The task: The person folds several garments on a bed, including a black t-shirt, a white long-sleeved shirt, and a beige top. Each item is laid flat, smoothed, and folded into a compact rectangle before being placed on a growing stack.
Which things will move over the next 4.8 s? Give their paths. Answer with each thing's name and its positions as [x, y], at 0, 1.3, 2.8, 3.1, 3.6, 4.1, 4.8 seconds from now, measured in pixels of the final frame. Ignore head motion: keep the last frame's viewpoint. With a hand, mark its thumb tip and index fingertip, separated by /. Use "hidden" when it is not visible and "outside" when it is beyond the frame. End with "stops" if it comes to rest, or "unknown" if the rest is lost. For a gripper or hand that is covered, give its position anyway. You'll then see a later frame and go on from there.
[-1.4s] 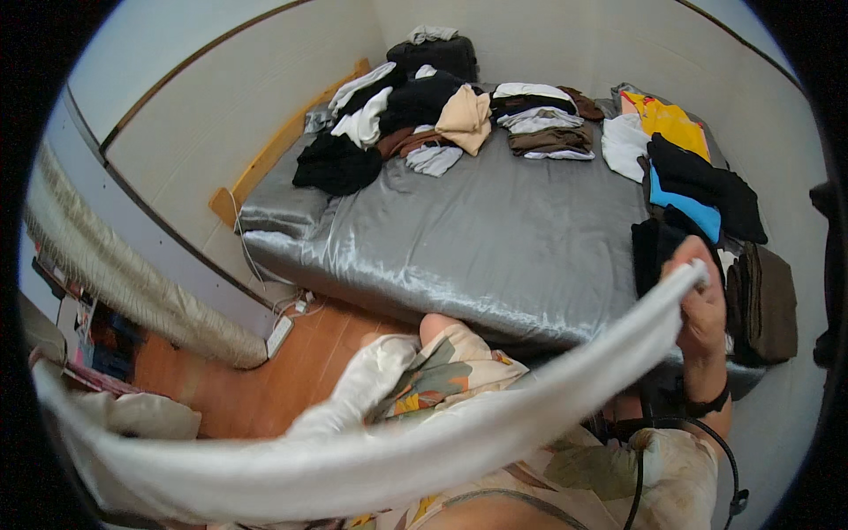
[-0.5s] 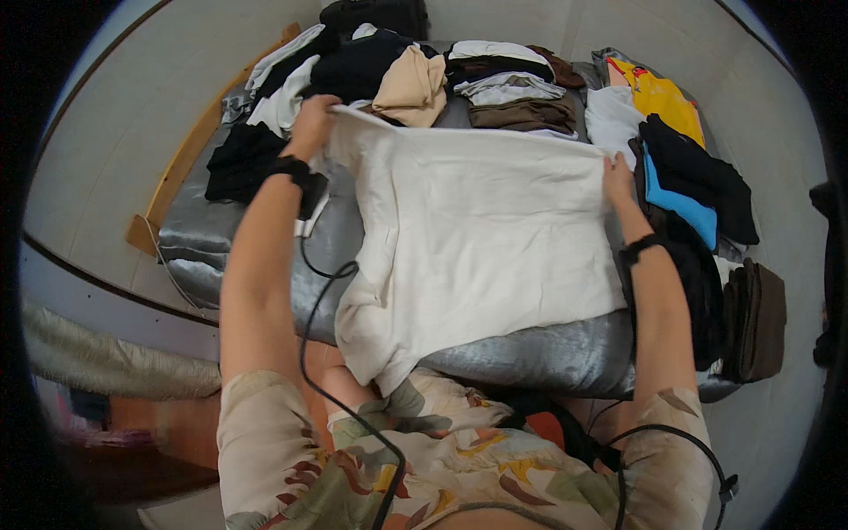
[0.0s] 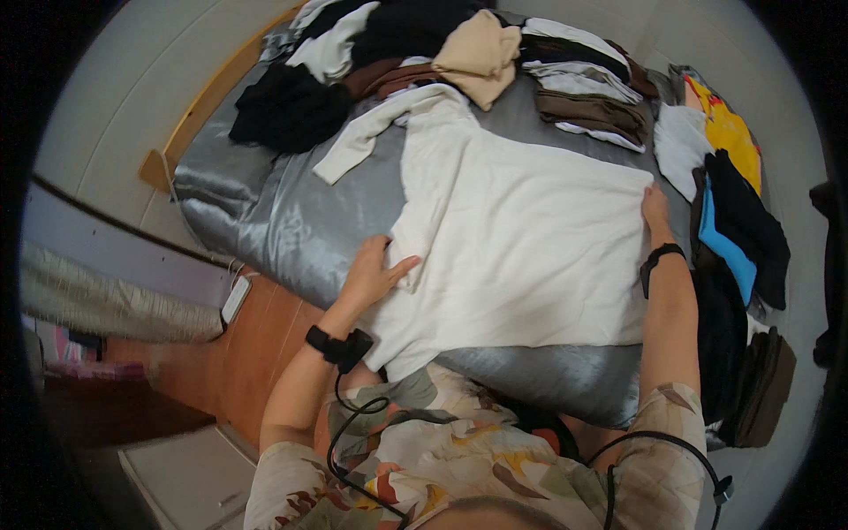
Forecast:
white long-sleeved shirt: [510, 238] [487, 260] [484, 283] [479, 281] [478, 286] [477, 283] [501, 268]
left hand: [418, 256]/[387, 243] [346, 324]/[350, 303] [442, 301]/[445, 271] [444, 300]/[445, 269] [443, 300]/[445, 268] [446, 300]/[446, 268] [436, 300]/[439, 270]
right hand: [645, 186]/[653, 183] [665, 315]/[664, 319] [488, 366]/[483, 355] [457, 364]/[454, 358] [465, 386]/[465, 382] [448, 378]/[441, 373] [588, 345]/[604, 319]

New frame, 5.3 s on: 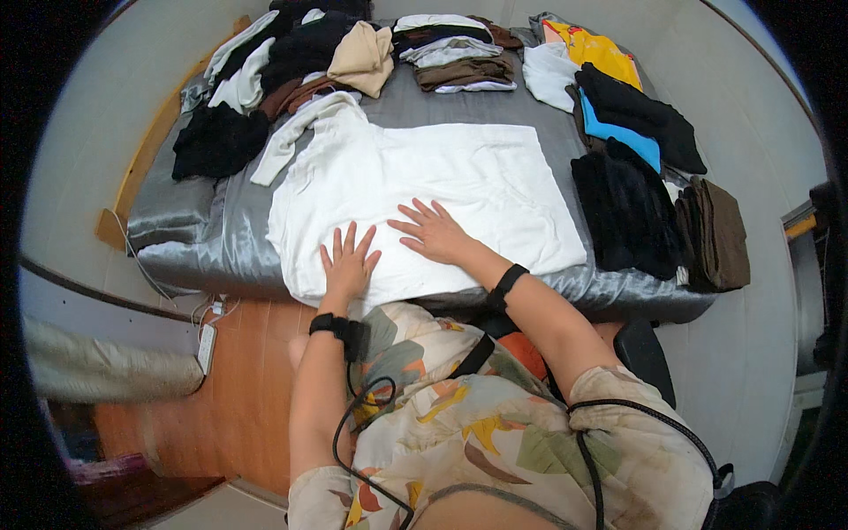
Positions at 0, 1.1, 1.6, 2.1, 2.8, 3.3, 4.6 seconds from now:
white long-sleeved shirt: [417, 192] [427, 209] [425, 196] [411, 191] [415, 190] [413, 199] [413, 178]
left hand: [379, 255]/[373, 229] [361, 136]/[370, 127] [362, 124]/[360, 120] [405, 205]/[391, 182] [334, 284]/[302, 280] [336, 288]/[336, 284] [273, 196]/[286, 197]
right hand: [410, 236]/[398, 215] [524, 130]/[522, 125] [525, 129]/[525, 125] [419, 185]/[411, 164] [554, 223]/[573, 213] [583, 212]/[590, 214] [564, 170]/[561, 175]

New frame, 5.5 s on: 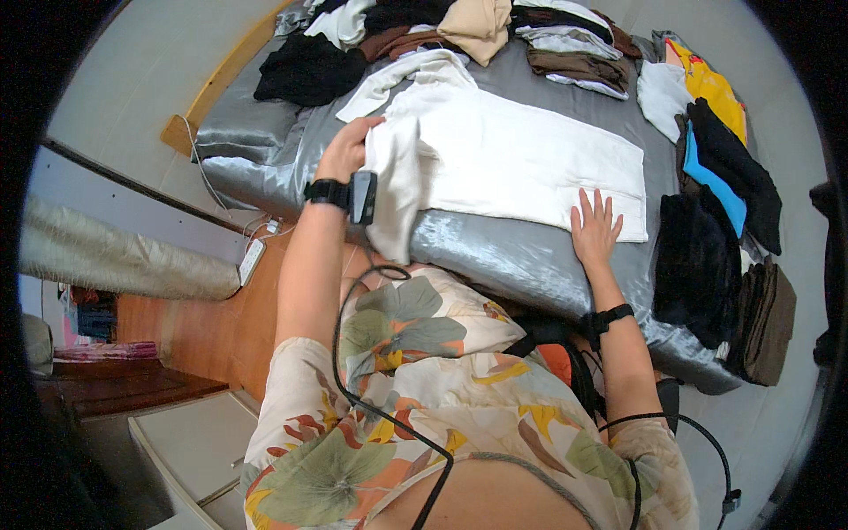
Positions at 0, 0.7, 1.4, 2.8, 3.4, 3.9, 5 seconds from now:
white long-sleeved shirt: [497, 159] [490, 153] [490, 158] [491, 155] [487, 153] [489, 158] [471, 182]
left hand: [381, 114]/[399, 121] [390, 199]/[382, 175] [442, 168]/[422, 162] [430, 158]/[425, 164] [444, 166]/[435, 159] [388, 160]/[403, 153] [393, 277]/[402, 268]

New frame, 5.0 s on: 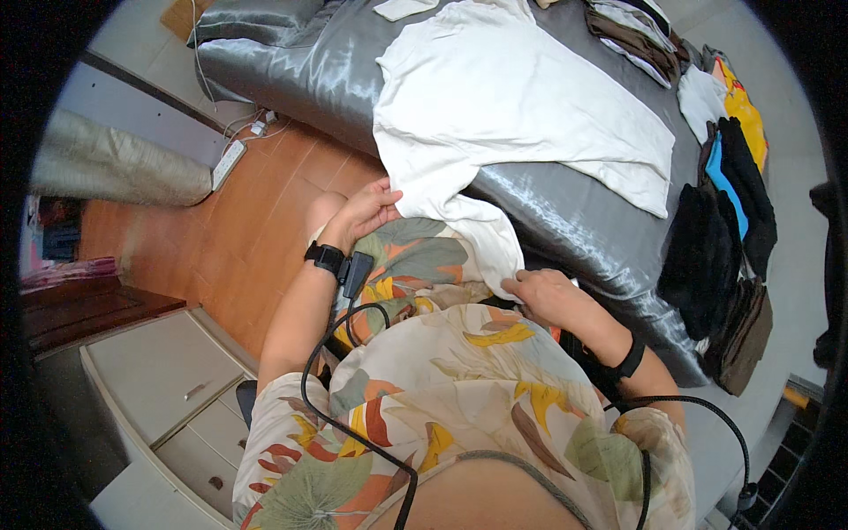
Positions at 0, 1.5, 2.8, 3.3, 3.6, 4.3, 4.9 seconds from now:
white long-sleeved shirt: [517, 106] [523, 104] [527, 97] [528, 100] [535, 97] [542, 100] [537, 106]
left hand: [403, 188]/[412, 181] [397, 163]/[409, 174] [451, 139]/[451, 139] [439, 128]/[442, 136] [462, 174]/[454, 165] [480, 146]/[475, 107] [486, 140]/[476, 106]
right hand: [526, 307]/[515, 290] [496, 124]/[493, 134] [490, 128]/[487, 135] [491, 128]/[488, 136] [490, 135]/[493, 148] [602, 129]/[603, 113] [622, 200]/[622, 178]

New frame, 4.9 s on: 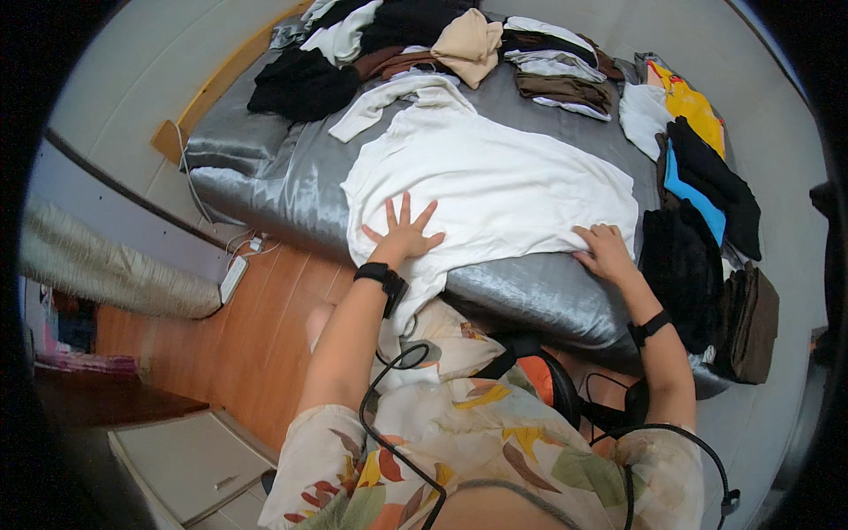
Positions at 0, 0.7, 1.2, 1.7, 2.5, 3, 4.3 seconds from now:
white long-sleeved shirt: [484, 192] [508, 206] [497, 213] [511, 202] [510, 209] [507, 214] [496, 190]
left hand: [445, 237]/[432, 206] [378, 310]/[395, 286] [362, 344]/[365, 321] [342, 334]/[349, 313] [333, 311]/[341, 293] [307, 339]/[320, 317] [363, 159]/[344, 132]
right hand: [583, 253]/[578, 232] [621, 294]/[618, 288] [618, 316]/[611, 306] [604, 300]/[596, 291] [601, 295]/[595, 289] [624, 318]/[614, 312] [619, 248]/[625, 245]

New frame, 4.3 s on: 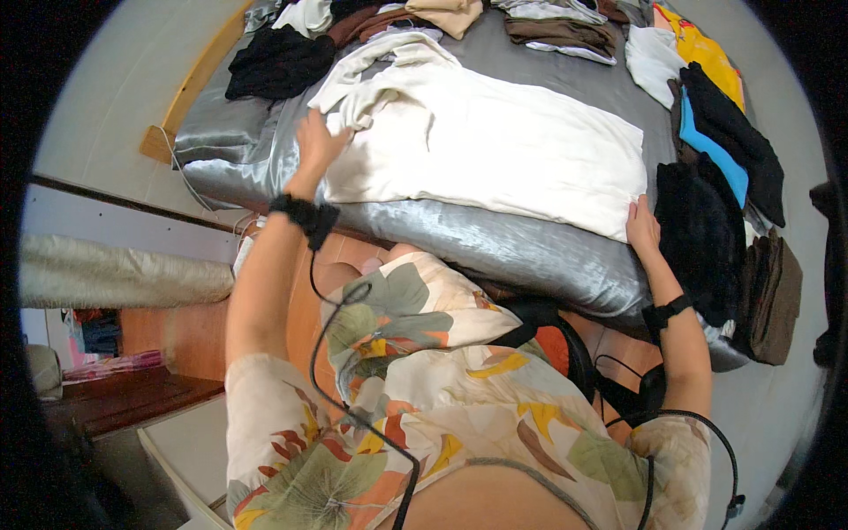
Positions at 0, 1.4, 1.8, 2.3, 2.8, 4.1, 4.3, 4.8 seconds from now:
white long-sleeved shirt: [490, 146] [470, 137] [474, 137] [460, 136] [467, 140] [480, 142] [490, 146] [486, 147]
left hand: [345, 128]/[322, 103] [300, 85]/[312, 92] [316, 208]/[321, 190] [308, 238]/[323, 231] [313, 239]/[321, 231] [497, 286]/[503, 277] [376, 243]/[384, 230] [231, 300]/[232, 292]

